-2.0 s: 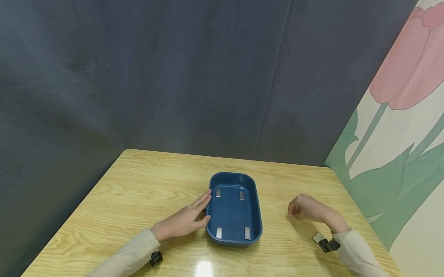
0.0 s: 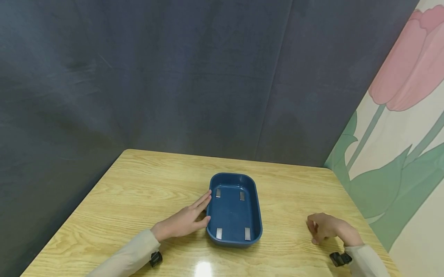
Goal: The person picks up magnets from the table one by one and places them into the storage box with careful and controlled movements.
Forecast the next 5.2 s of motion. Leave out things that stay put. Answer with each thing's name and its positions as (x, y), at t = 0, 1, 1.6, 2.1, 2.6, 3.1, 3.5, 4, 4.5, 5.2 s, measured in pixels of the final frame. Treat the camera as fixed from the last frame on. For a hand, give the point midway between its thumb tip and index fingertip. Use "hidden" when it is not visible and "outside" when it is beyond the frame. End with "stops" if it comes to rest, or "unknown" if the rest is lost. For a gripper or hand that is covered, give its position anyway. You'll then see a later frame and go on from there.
small rectangular silver magnet: hidden hidden (302, 227) (300, 224) (297, 221) (291, 218) (288, 217) (283, 215) (279, 212) (278, 207)
right hand: (318, 237) (312, 233) (306, 225) (305, 221) (302, 216) (297, 214) (292, 213) (287, 210) (283, 207) (283, 204)

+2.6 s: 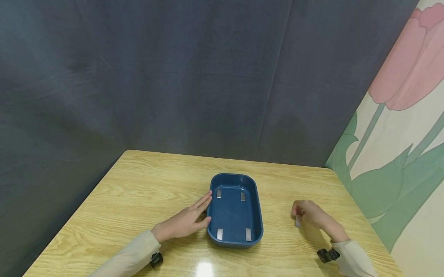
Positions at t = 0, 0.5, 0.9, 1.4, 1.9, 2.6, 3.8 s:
small rectangular silver magnet: (298, 222) (292, 218) (289, 217) (284, 215) (280, 212) (279, 208) (271, 201)
right hand: (303, 216) (298, 214) (294, 213) (288, 210) (284, 207) (284, 204) (276, 196)

